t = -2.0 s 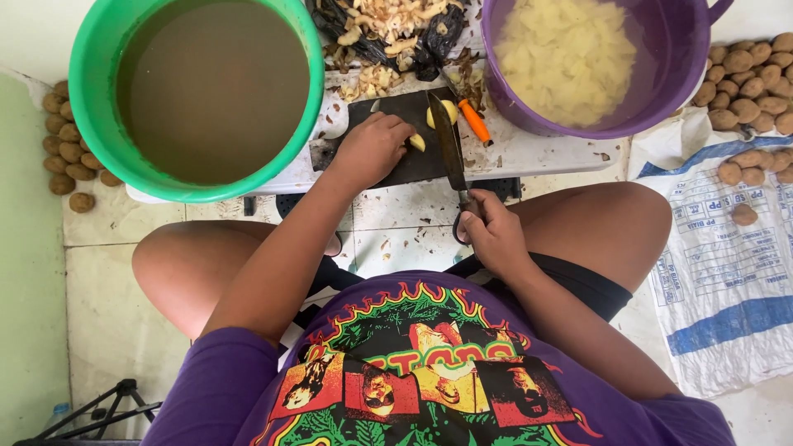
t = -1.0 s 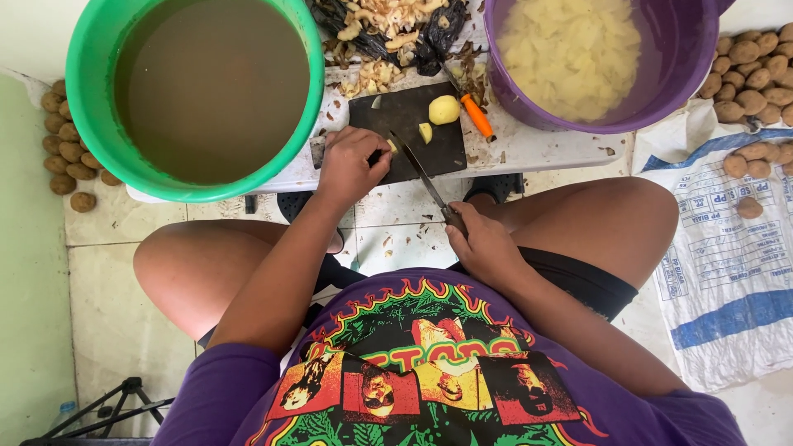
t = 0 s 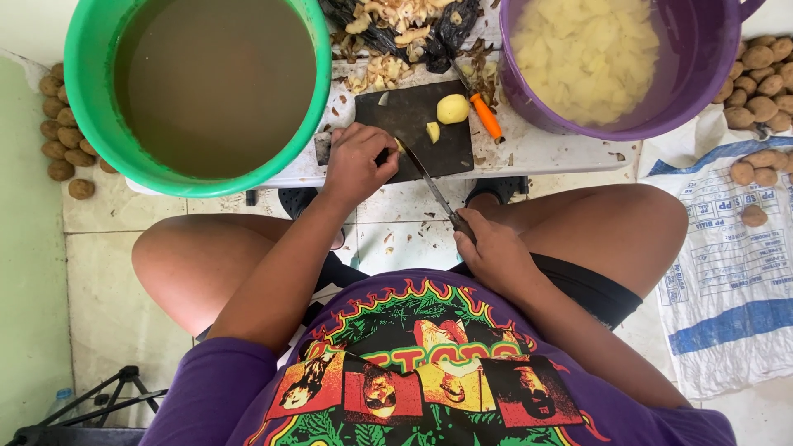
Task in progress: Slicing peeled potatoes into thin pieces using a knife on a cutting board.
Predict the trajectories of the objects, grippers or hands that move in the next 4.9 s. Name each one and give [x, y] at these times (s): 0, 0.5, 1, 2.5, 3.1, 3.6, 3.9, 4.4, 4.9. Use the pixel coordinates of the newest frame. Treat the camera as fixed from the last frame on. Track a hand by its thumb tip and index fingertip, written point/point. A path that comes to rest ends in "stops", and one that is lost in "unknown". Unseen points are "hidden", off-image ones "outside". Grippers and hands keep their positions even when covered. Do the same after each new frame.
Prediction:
left hand: [397, 148]/[394, 150] [398, 149]/[401, 140] [396, 149]/[394, 145] [396, 148]/[391, 148] [396, 148]/[392, 147] [397, 150]/[401, 140] [396, 152]/[394, 139] [394, 153]/[406, 135] [395, 153]/[407, 134]

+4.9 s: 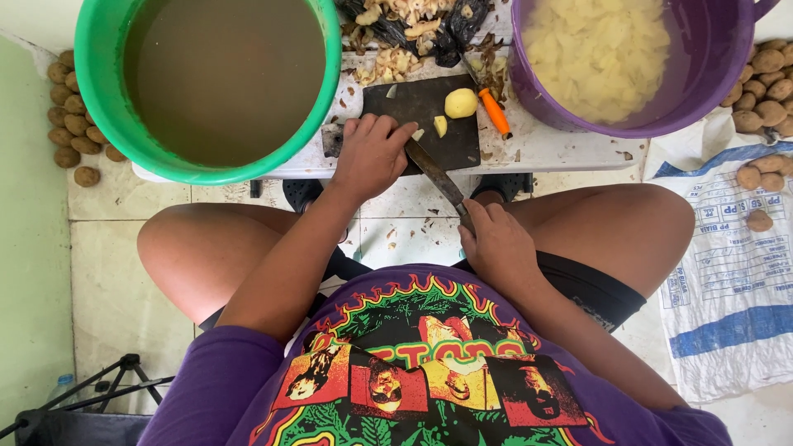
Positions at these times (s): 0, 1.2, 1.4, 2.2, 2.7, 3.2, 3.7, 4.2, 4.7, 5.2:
left hand: [401, 146]/[414, 128] [402, 145]/[397, 142] [403, 144]/[398, 142] [403, 146]/[398, 138] [405, 144]/[397, 142] [403, 143]/[397, 142] [402, 144]/[397, 141] [401, 144]/[396, 142] [401, 143]/[397, 142] [404, 145]/[407, 134]

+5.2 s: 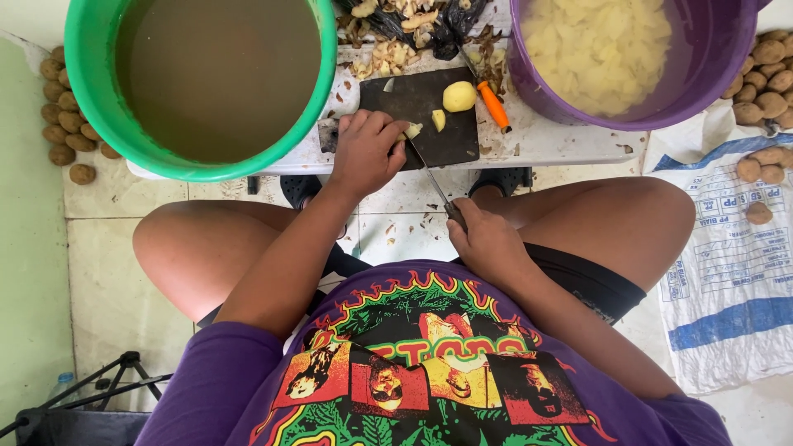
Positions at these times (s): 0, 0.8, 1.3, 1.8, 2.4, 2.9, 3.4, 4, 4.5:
right hand: [449, 222]/[456, 205] [457, 228]/[464, 212] [458, 230]/[464, 213] [458, 230]/[464, 213] [455, 226]/[460, 208] [447, 221]/[454, 204] [449, 222]/[454, 204] [451, 228]/[458, 210] [461, 234]/[468, 216]

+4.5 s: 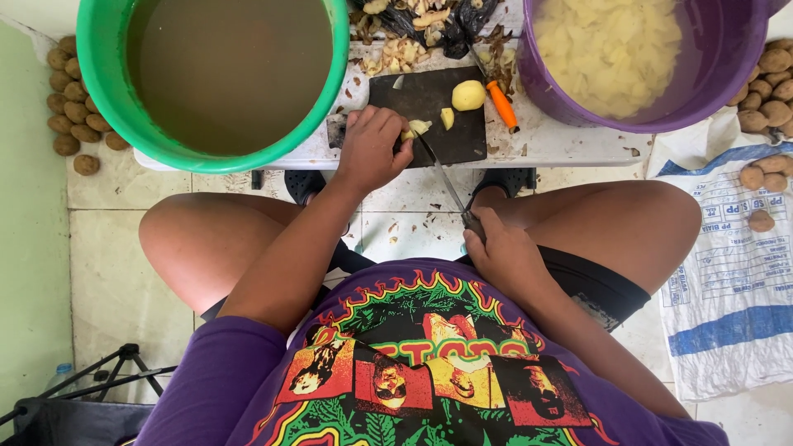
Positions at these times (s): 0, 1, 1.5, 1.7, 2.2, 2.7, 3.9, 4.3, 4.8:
right hand: [467, 233]/[474, 215] [464, 230]/[468, 212] [453, 223]/[458, 208] [455, 222]/[460, 207] [464, 227]/[468, 213] [465, 233]/[472, 217] [462, 232]/[468, 217] [459, 229]/[464, 216] [453, 221]/[459, 210]

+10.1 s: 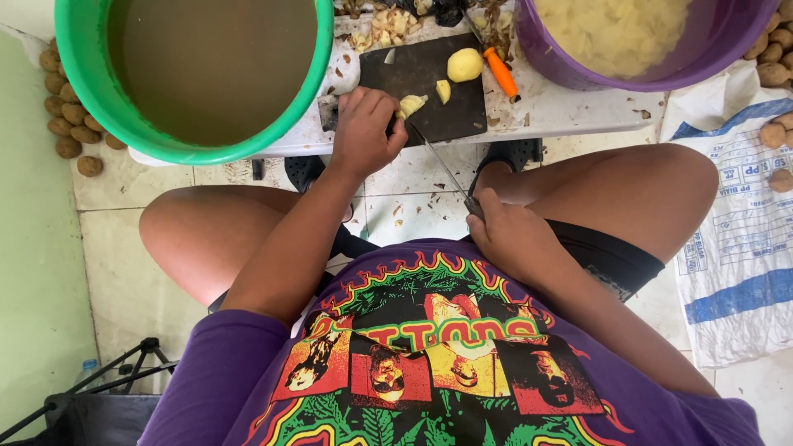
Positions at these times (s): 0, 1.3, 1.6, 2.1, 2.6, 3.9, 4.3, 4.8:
dark-handled kitchen knife: [447, 171] [440, 162] [441, 160] [444, 159] [440, 163] [437, 161] stops
right hand: [471, 220]/[480, 205] [458, 206]/[464, 193] [459, 205]/[467, 192] [462, 202]/[467, 191] [459, 205]/[465, 191] [458, 208]/[466, 193] [457, 207]/[464, 192] [455, 203]/[460, 189]

